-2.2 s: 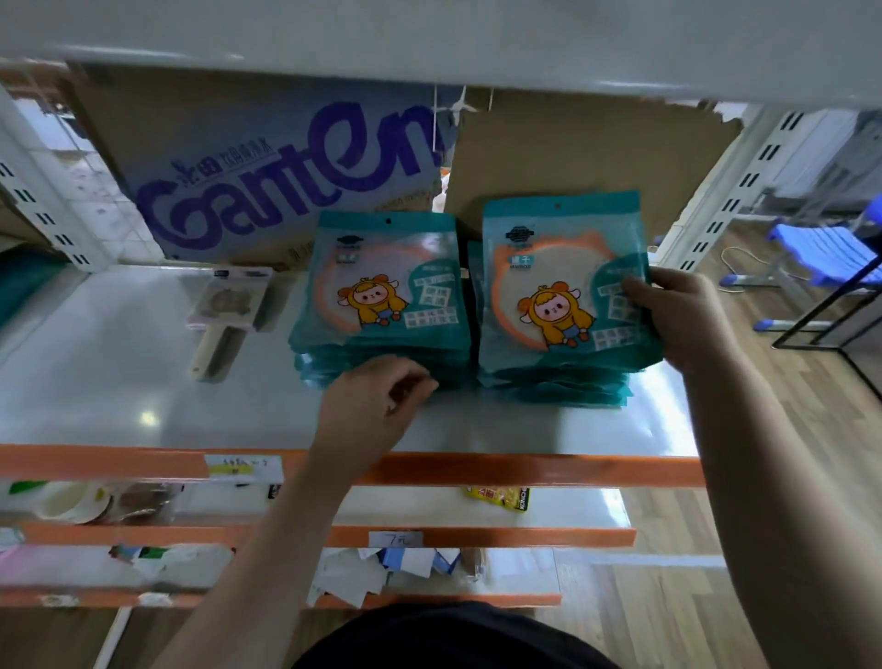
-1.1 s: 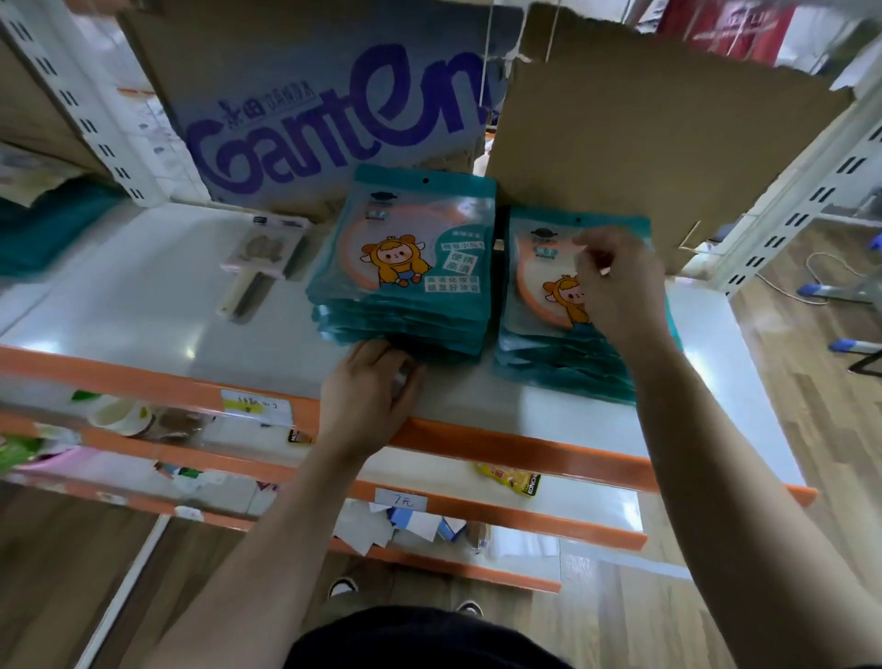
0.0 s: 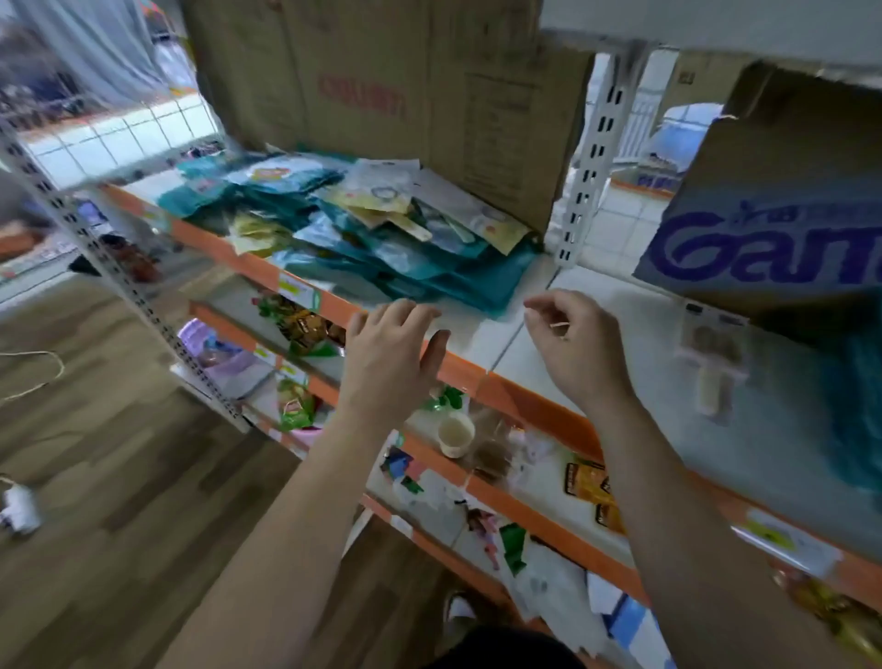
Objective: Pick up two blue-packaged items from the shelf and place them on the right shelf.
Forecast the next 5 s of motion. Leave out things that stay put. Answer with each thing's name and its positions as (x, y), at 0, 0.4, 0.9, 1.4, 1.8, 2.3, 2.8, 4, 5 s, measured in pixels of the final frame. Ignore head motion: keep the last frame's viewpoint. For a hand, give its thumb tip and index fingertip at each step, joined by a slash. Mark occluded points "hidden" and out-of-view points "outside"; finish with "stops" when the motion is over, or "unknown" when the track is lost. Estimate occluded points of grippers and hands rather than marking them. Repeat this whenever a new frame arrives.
teal packet with pale round mirror: (287, 171) (287, 171) (287, 171) (295, 178) (306, 183) (298, 173) (295, 177) (336, 155) (699, 429)
teal packet with orange round mirror: (207, 196) (207, 196) (207, 196) (207, 196) (207, 196) (228, 186) (232, 190) (252, 111) (542, 287)
left hand: (440, 330)/(429, 317) (324, 244)/(321, 237) (256, 178)/(258, 177) (224, 149)/(234, 152) (207, 161)/(219, 161) (221, 184)/(221, 186) (233, 202)/(226, 184) (192, 88)/(196, 94) (486, 246)/(474, 263)
right hand: (532, 310)/(524, 302) (401, 210)/(398, 207) (325, 150)/(328, 151) (294, 164)/(314, 177) (289, 173)/(332, 173) (306, 154)/(305, 147) (303, 159)/(302, 152) (357, 142)/(356, 135) (811, 487)/(805, 480)

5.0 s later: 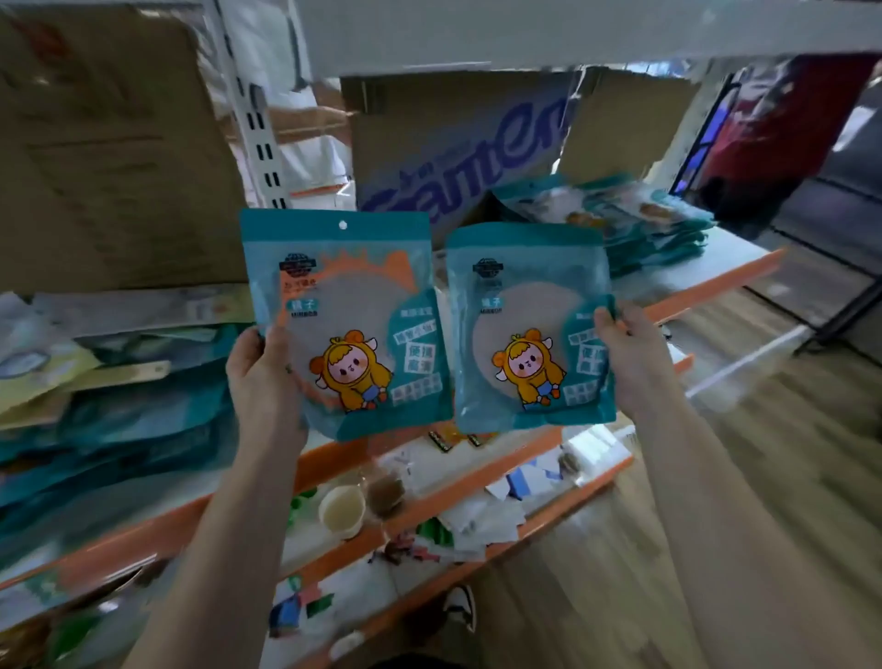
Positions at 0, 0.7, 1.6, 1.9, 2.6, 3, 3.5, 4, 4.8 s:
teal packet with pale round mirror: (531, 328) (640, 218) (641, 204) (639, 206) hidden hidden hidden hidden hidden
teal packet with orange round mirror: (351, 320) (500, 236) (563, 236) (580, 229) (619, 204) (611, 213) (616, 213) (598, 199) (598, 199)
left hand: (277, 323)/(286, 347) (464, 228)/(474, 238) (580, 224)/(568, 215) (601, 219)/(610, 207) (637, 173)/(630, 176) (639, 194)/(621, 186) (650, 185)/(627, 163) (610, 199)/(588, 194) (387, 347)/(354, 344)
right hand: (594, 311)/(587, 310) (684, 206)/(675, 210) (671, 183)/(667, 189) (662, 189)/(664, 193) (697, 244)/(694, 246) (698, 243)/(693, 244) (715, 228)/(704, 223) (686, 178)/(670, 179) (467, 267)/(454, 261)

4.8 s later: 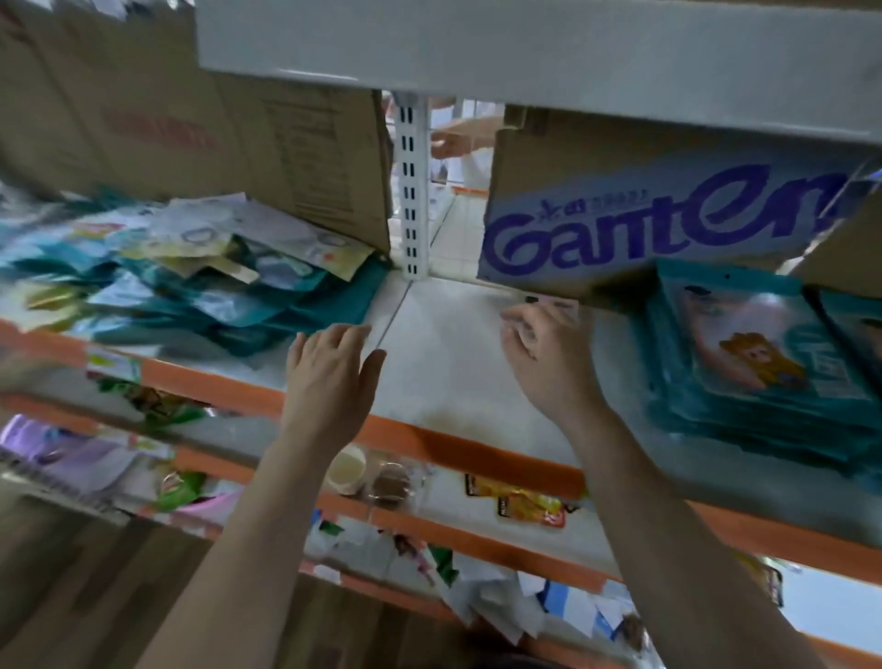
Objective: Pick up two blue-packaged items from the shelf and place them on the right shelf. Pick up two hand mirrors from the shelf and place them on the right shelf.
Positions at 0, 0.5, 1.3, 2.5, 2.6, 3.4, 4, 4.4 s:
white-yellow packet with pink mirror: (303, 237) (303, 237) (294, 241) (358, 307) (371, 318) (439, 339) (435, 339) (459, 375)
white-yellow packet with green mirror: (193, 228) (193, 228) (193, 228) (186, 232) (191, 235) (283, 302) (299, 322) (400, 331)
left hand: (376, 351)/(362, 333) (241, 303)/(236, 292) (140, 230)/(146, 224) (204, 220)/(175, 208) (194, 211)/(175, 208) (274, 256)/(276, 256) (292, 276)/(291, 279) (394, 285)/(395, 285)
right hand: (508, 322)/(504, 309) (361, 276)/(360, 268) (285, 240)/(308, 238) (365, 288)/(379, 292) (382, 298)/(392, 302) (445, 320)/(462, 330) (442, 317)/(470, 330) (483, 391)/(486, 387)

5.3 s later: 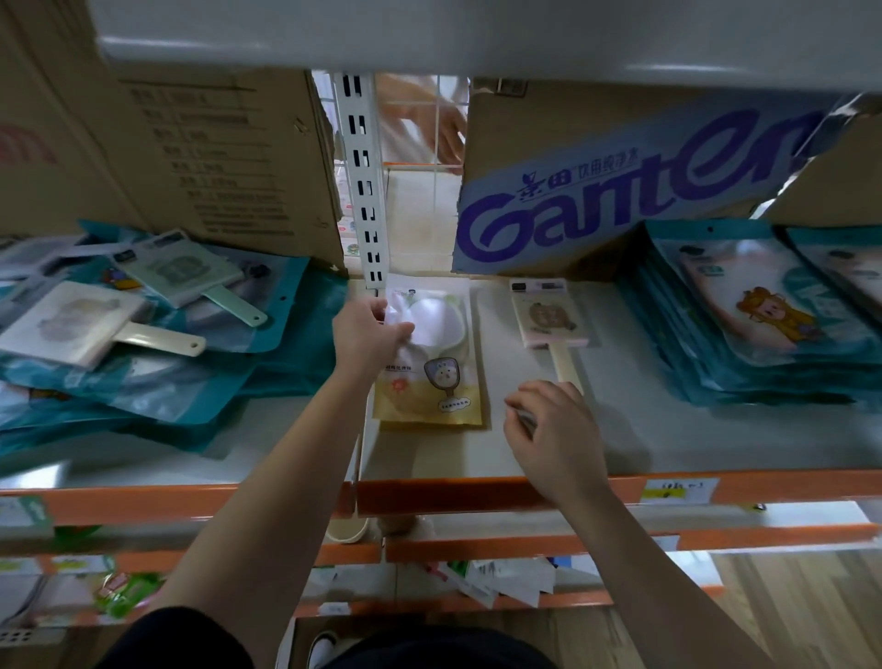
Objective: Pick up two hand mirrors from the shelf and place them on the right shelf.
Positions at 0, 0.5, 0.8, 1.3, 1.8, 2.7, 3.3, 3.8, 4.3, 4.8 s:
green square hand mirror: (186, 273) (186, 273) (186, 273) (186, 273) (204, 278) (250, 311) (319, 318) (543, 314) stops
cream square hand mirror: (83, 324) (83, 324) (83, 324) (83, 324) (28, 324) (44, 310) (89, 281) (364, 315) (426, 341) (437, 342)
left hand: (412, 324)/(390, 308) (396, 313)/(375, 287) (277, 302)/(260, 277) (20, 338)/(8, 322) (32, 338)/outside (70, 304)/(24, 304) (86, 269)/(83, 272) (344, 296)/(348, 305) (407, 332)/(409, 335) (419, 333)/(418, 336)
right hand: (511, 409)/(506, 401) (503, 388)/(493, 375) (392, 342)/(384, 327) (174, 281)/(205, 263) (184, 288)/(223, 282) (254, 298)/(265, 285) (327, 306)/(340, 288) (556, 311)/(561, 307) (559, 315)/(573, 321) (558, 318)/(575, 316)

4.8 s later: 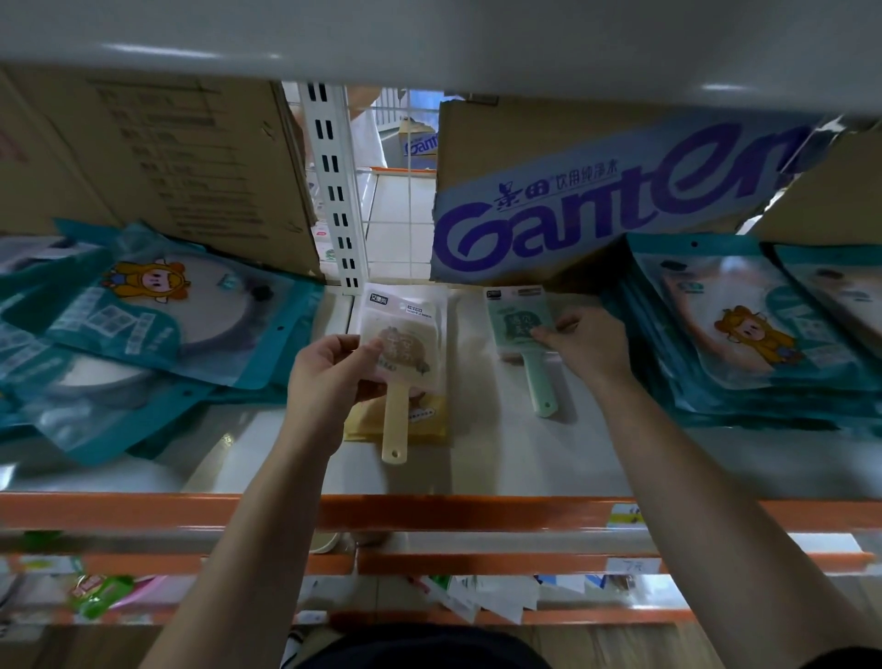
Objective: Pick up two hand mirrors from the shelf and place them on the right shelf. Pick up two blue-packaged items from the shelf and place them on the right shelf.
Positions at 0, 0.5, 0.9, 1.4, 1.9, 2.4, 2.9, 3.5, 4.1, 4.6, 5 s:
green square hand mirror: (521, 328) (524, 332) (526, 332) (540, 410) (540, 410) (540, 410) hidden hidden hidden hidden hidden
cream square hand mirror: (400, 353) (411, 356) (426, 355) (527, 320) stops
teal packet with navy round mirror: (179, 310) (179, 310) (179, 310) (179, 310) (179, 310) (179, 310) (179, 310) (179, 310) (188, 322) (219, 335) (275, 334)
left hand: (380, 343)/(382, 346) (394, 347)/(396, 349) (409, 343)/(409, 344) (511, 307)/(507, 310) (516, 318)/(495, 320) (516, 319)/(489, 310) (354, 304)/(340, 286) outside outside outside outside
right hand: (533, 331)/(552, 330) (537, 331)/(557, 327) (547, 328)/(565, 328) (594, 427)/(588, 414) (594, 426)/(590, 411) (594, 422)/(588, 408) (447, 341)/(439, 325) (163, 332)/(180, 316) (153, 305)/(214, 275) (208, 287)/(233, 294) (298, 269)/(294, 287)

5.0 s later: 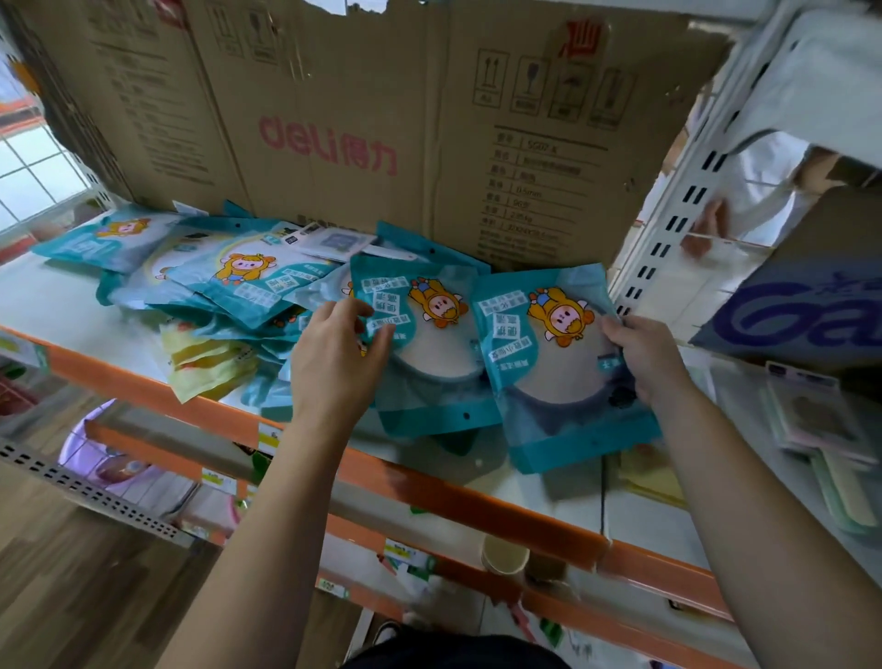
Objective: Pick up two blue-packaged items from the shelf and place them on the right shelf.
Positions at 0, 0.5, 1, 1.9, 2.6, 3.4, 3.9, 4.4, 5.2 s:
teal packet with navy round mirror: (565, 367) (577, 381) (574, 379) (765, 484) outside outside outside outside outside
teal packet with pale round mirror: (425, 348) (437, 350) (433, 345) (569, 335) outside outside outside outside outside
left hand: (390, 322)/(368, 310) (444, 301)/(419, 273) (430, 292)/(385, 294) (538, 359)/(522, 336) outside/(854, 508) outside outside outside outside
right hand: (601, 312)/(593, 328) (628, 325)/(611, 335) (633, 330)/(616, 335) (877, 464)/(850, 454) outside outside outside outside outside

